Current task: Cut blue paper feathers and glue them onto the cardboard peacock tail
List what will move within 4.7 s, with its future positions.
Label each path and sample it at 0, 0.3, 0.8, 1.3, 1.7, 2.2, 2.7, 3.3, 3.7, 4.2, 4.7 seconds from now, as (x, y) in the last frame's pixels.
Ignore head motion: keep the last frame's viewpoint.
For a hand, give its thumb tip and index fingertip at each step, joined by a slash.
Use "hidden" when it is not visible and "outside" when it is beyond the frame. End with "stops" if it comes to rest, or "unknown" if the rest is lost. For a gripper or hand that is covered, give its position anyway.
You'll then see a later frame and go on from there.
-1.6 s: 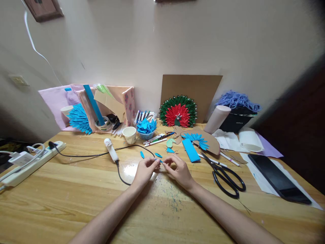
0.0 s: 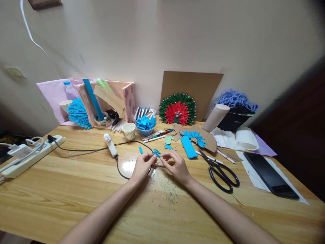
small blue paper feather: (158, 156) (158, 156) (157, 156) (157, 155) (157, 156) (159, 157) (158, 158) (157, 157) (157, 157) (154, 153) (140, 160)
left hand: (157, 156)/(156, 160) (159, 157)/(157, 160) (159, 157)/(157, 161) (159, 156)/(157, 160) (159, 156)/(156, 160) (158, 156)/(157, 159) (157, 155)/(156, 159) (157, 155)/(155, 161) (156, 154)/(154, 160) (154, 153)/(152, 159) (139, 157)/(137, 162)

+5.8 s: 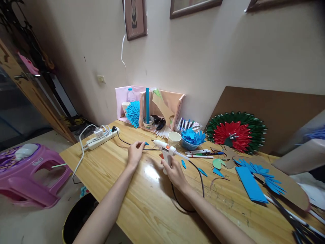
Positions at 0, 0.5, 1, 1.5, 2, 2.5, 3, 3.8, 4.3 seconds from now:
white hot glue gun: (166, 150) (165, 156) (165, 156) (166, 156) (165, 157) (167, 155) (153, 141) (156, 145) (156, 145)
small blue paper feather: (147, 144) (150, 146) (151, 146) (151, 146) (150, 146) (149, 145) (140, 144) (202, 169) (210, 177)
left hand: (146, 143)/(146, 145) (149, 144)/(149, 146) (150, 145)/(149, 147) (150, 144)/(149, 148) (150, 144)/(149, 148) (148, 143)/(147, 147) (137, 143)/(139, 146) (201, 165)/(199, 171) (208, 172)/(205, 178)
right hand: (163, 159)/(160, 159) (163, 164)/(161, 166) (163, 164)/(161, 166) (163, 164)/(160, 165) (163, 164)/(160, 165) (164, 163)/(162, 164) (152, 147)/(151, 146) (223, 179)/(220, 176) (216, 183)/(214, 178)

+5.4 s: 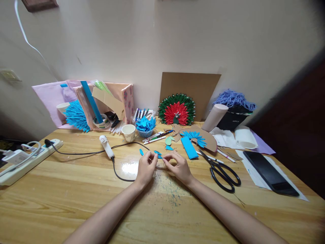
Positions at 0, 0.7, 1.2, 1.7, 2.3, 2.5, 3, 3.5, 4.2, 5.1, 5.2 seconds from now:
small blue paper feather: (159, 157) (159, 157) (159, 158) (159, 158) (137, 149) stops
thin curved cardboard strip: (164, 163) (163, 161) (163, 162) (163, 162) (164, 159) (165, 159) (165, 156) stops
small blue paper scrap: (169, 148) (169, 148) (169, 148) (169, 148) (169, 148) (169, 148) (169, 148) (169, 148) (169, 151) (160, 158) (158, 156)
left hand: (157, 155)/(156, 161) (156, 154)/(155, 159) (157, 155)/(156, 161) (157, 155)/(157, 162) (134, 147)/(135, 150) (131, 145)/(131, 146) (156, 162)/(160, 163) (156, 163)/(159, 165) (156, 163)/(159, 164) (157, 157)/(158, 162) (156, 156)/(156, 160)
right hand: (165, 160)/(163, 160) (165, 159)/(164, 159) (165, 160)/(164, 162) (164, 160)/(164, 161) (168, 155)/(165, 157) (168, 155)/(165, 156) (168, 152)/(167, 152) (172, 150)/(172, 151) (170, 151)/(171, 151) (166, 158)/(162, 156) (168, 155)/(165, 154)

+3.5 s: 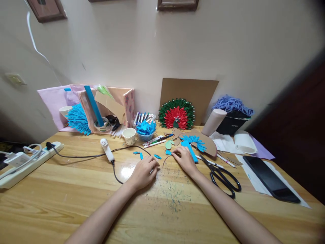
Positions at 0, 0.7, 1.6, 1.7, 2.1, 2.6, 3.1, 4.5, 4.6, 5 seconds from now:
thin curved cardboard strip: (166, 159) (166, 159) (166, 159) (166, 159) (163, 166) (171, 161) (165, 151) (167, 158) (167, 158) (165, 155)
small blue paper scrap: (168, 152) (169, 155) (160, 162) (159, 160) (154, 156) (147, 151) (156, 157) (149, 153) (150, 155) (150, 156)
left hand: (156, 167)/(159, 169) (156, 166)/(160, 168) (158, 161)/(158, 166) (157, 160)/(156, 164) (152, 155)/(151, 161) (144, 150)/(145, 155) (153, 156)/(153, 160) (147, 154)/(148, 157) stops
right hand: (172, 154)/(172, 154) (170, 154)/(171, 155) (166, 162)/(162, 160) (168, 158)/(165, 158) (162, 168)/(160, 164) (172, 155)/(171, 157) (170, 156)/(167, 150) (173, 154)/(172, 156) (172, 156)/(171, 156) (170, 155)/(170, 158)

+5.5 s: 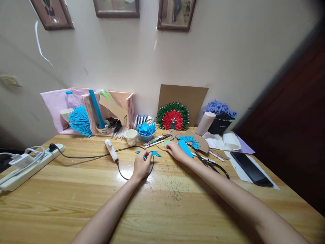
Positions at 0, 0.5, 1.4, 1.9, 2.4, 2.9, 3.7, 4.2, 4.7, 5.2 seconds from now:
thin curved cardboard strip: (161, 148) (160, 120) (144, 122) (147, 122) hidden hidden hidden hidden hidden hidden
right hand: (166, 150)/(167, 151) (164, 117)/(162, 117) (149, 125)/(150, 124) (150, 120)/(149, 121) (159, 154)/(156, 151) (159, 157)/(157, 158) (158, 159)/(156, 157) (160, 156)/(158, 156) (160, 157)/(159, 158) (160, 156)/(160, 157)

